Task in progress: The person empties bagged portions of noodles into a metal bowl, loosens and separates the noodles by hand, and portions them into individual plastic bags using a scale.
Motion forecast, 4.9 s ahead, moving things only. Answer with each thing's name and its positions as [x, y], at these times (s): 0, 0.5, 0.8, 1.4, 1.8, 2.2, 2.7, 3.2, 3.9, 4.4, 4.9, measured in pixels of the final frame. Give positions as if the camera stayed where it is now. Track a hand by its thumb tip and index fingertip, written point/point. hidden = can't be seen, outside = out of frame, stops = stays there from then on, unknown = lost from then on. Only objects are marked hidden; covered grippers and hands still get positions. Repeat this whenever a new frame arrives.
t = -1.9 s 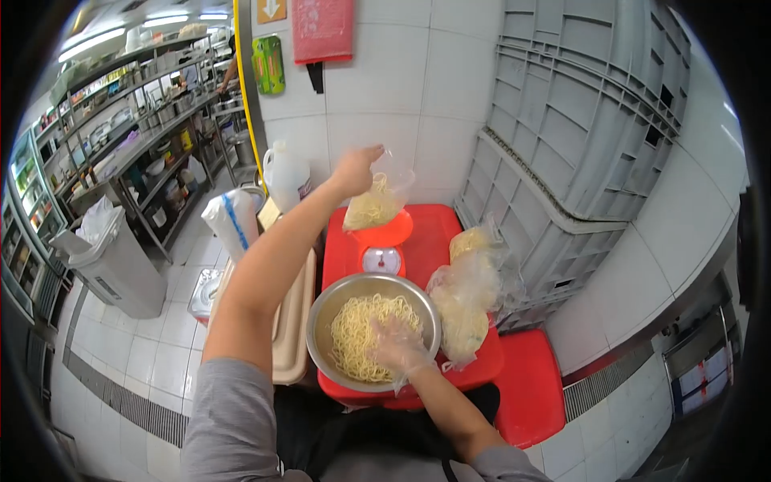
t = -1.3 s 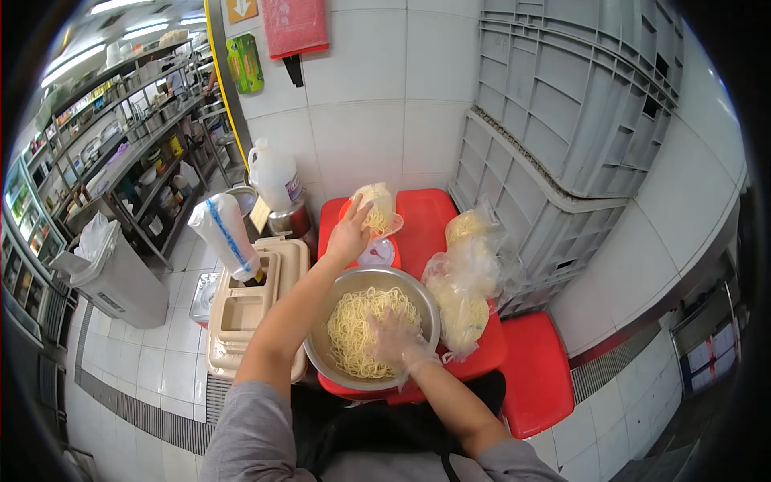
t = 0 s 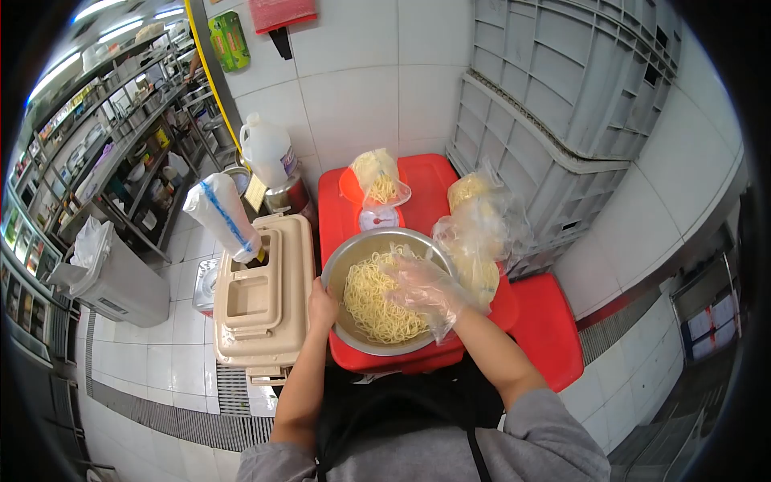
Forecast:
left hand: [329, 285]/[321, 278] [328, 289]/[318, 281] [330, 289]/[318, 279] [364, 249]/[362, 232] [380, 207]/[379, 208] [379, 305]/[378, 304] [346, 305]/[342, 291] [362, 284]/[356, 274] [355, 308]/[350, 299] [354, 312]/[350, 302] [366, 196]/[358, 202]
right hand: [395, 288]/[390, 264] [373, 196]/[381, 198] [375, 199]/[378, 200] [392, 304]/[396, 299] [407, 305]/[408, 301] [404, 273]/[396, 280] [397, 298]/[401, 301] [394, 214]/[401, 213] [381, 151]/[384, 153] [409, 205]/[404, 198] [404, 185]/[417, 190]

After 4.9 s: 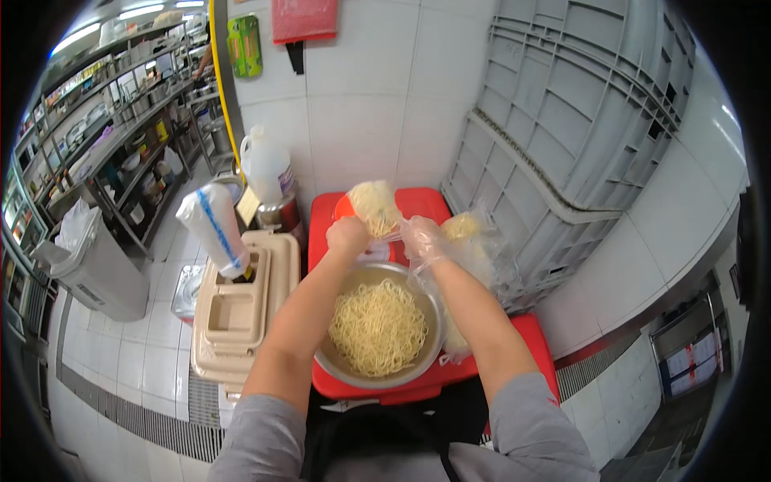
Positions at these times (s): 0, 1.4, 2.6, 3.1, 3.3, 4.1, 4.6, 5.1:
clear plastic bag of noodles: [376, 208] [435, 233] stops
clear plastic bag of noodles: hidden hidden hidden hidden hidden [365, 254] [321, 323] [321, 310]
left hand: [362, 228]/[353, 232] [377, 257]/[377, 253] [211, 177]/[197, 185] [207, 169]/[196, 187] [201, 156]/[190, 173] [315, 205]/[304, 193] [309, 265]/[294, 245] [304, 313]/[306, 300]
right hand: [401, 221]/[413, 227] [447, 267]/[444, 258] [384, 335]/[377, 320] [382, 337]/[375, 324] [382, 337]/[373, 322] [393, 308]/[394, 288] [394, 327]/[399, 287] [398, 318]/[394, 295]

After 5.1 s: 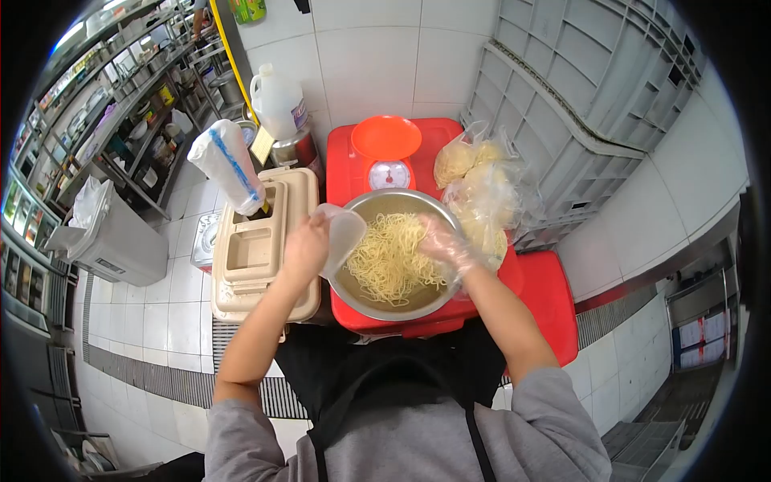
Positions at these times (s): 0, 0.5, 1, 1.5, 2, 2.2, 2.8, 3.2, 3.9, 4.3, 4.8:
clear plastic bag of noodles: [340, 235] [362, 181] [391, 192] [384, 227] [375, 202] [377, 236] [365, 255] [356, 251] [356, 250] [360, 250] [369, 235]
pile of loose yellow noodles: [393, 257] [407, 254] [406, 245] [399, 269] [388, 266] [396, 271] stops
left hand: [322, 239]/[324, 225] [356, 204]/[365, 180] [387, 235]/[390, 205] [367, 231]/[368, 202] [364, 217]/[358, 167] [366, 236]/[362, 199] [347, 249]/[343, 216] [332, 250]/[329, 217] [337, 250]/[338, 215] [345, 251]/[346, 215] [356, 235]/[359, 197]
right hand: [420, 242]/[415, 219] [444, 206]/[436, 190] [412, 218]/[403, 209] [386, 230]/[383, 212] [403, 238]/[398, 227] [410, 209]/[402, 205] [388, 232]/[383, 208] [393, 235]/[391, 239] [367, 231]/[365, 212] [359, 222]/[353, 214] [390, 209]/[380, 188]

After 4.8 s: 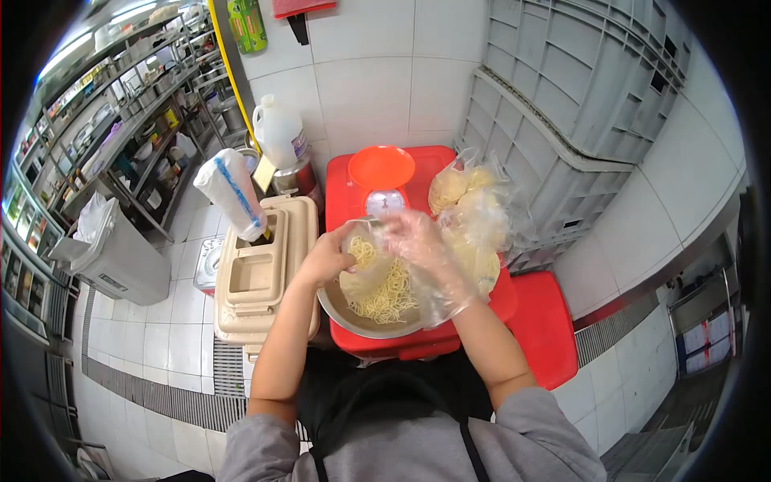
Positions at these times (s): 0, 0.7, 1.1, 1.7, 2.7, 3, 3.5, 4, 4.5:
clear plastic bag of noodles: [364, 260] [388, 147] [393, 158] [390, 162] [388, 160] [383, 131] [435, 134] [450, 158] [450, 158]
round metal bowl: [381, 278] [381, 278] [381, 278] [388, 281] [388, 282] [389, 280] [390, 281] [395, 281] [397, 283]
pile of loose yellow noodles: [387, 293] [379, 277] [381, 279] [380, 281] [384, 281] [384, 281] [384, 281] [384, 281] [391, 293]
left hand: [351, 260]/[355, 225] [369, 152]/[389, 124] [378, 186]/[395, 164] [328, 268]/[321, 256] [329, 270]/[322, 259] [328, 272]/[321, 259] [328, 275]/[321, 261] [335, 277]/[325, 262] [337, 280]/[325, 265]
right hand: [381, 235]/[372, 216] [389, 310]/[390, 289] [391, 309]/[390, 287] [394, 314]/[391, 289] [412, 176]/[428, 170] [405, 99]/[410, 96] [450, 102]/[452, 105] [419, 164]/[420, 152] [392, 292]/[374, 278]

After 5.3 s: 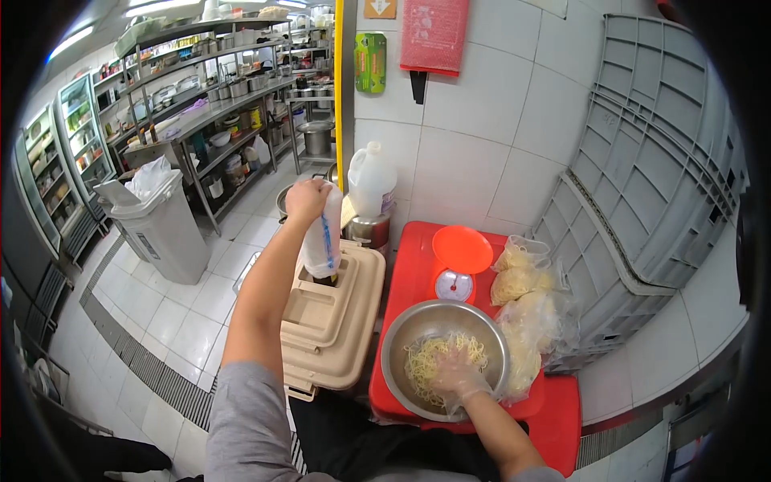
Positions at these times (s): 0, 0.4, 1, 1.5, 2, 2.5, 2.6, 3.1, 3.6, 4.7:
clear plastic bag of noodles: hidden [310, 172] [310, 143] [442, 297] [413, 343] [416, 332] [429, 321] [443, 291] [452, 303] [456, 355]
pile of loose yellow noodles: [442, 365] [442, 364] [443, 366] [451, 372] [463, 374] [447, 366] [445, 367] [476, 373] [490, 375] [474, 398]
left hand: [330, 189]/[322, 186] [310, 150]/[307, 150] [306, 102]/[298, 101] [432, 208]/[447, 204] [411, 292]/[399, 268] [410, 344]/[412, 338] [412, 322]/[415, 314] [439, 326]/[451, 313] [454, 357]/[469, 339] [442, 356]/[453, 322]
right hand: [432, 381]/[441, 350] [432, 378]/[440, 349] [437, 377]/[438, 353] [484, 341]/[481, 331] [466, 385]/[468, 338] [456, 376]/[444, 362] [455, 374]/[443, 359] [477, 365]/[477, 341] [487, 345]/[478, 330] [480, 348]/[469, 339]

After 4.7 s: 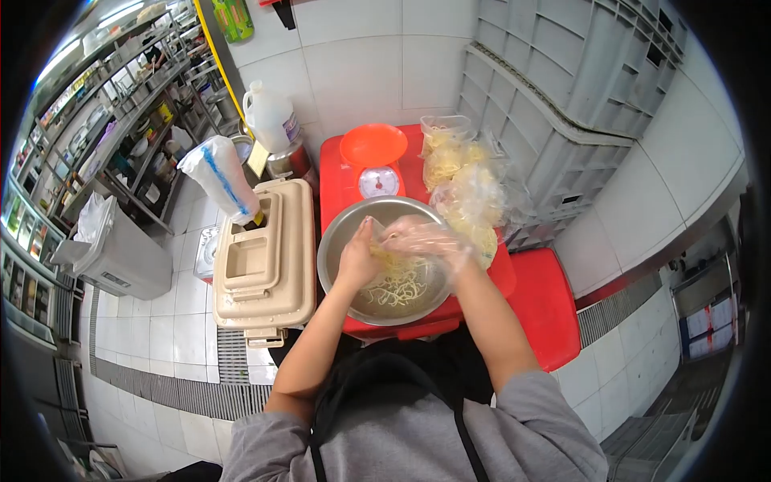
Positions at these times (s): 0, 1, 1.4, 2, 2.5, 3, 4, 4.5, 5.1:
clear plastic bag of noodles: [385, 251] [373, 252] [369, 253] [371, 256] [370, 258] [368, 231] [381, 145] stops
left hand: [371, 256]/[370, 217] [354, 247]/[351, 216] [347, 251]/[346, 212] [351, 253]/[359, 217] [350, 250]/[352, 217] [356, 206]/[378, 186] [368, 160]/[378, 142] [335, 245]/[328, 218] [335, 246]/[328, 219]
right hand: [405, 235]/[392, 230] [370, 211]/[363, 202] [368, 216]/[365, 209] [360, 213]/[353, 207] [356, 207]/[345, 198] [406, 236]/[410, 236] [400, 276]/[403, 274] [395, 288]/[399, 284] [397, 288]/[397, 278]

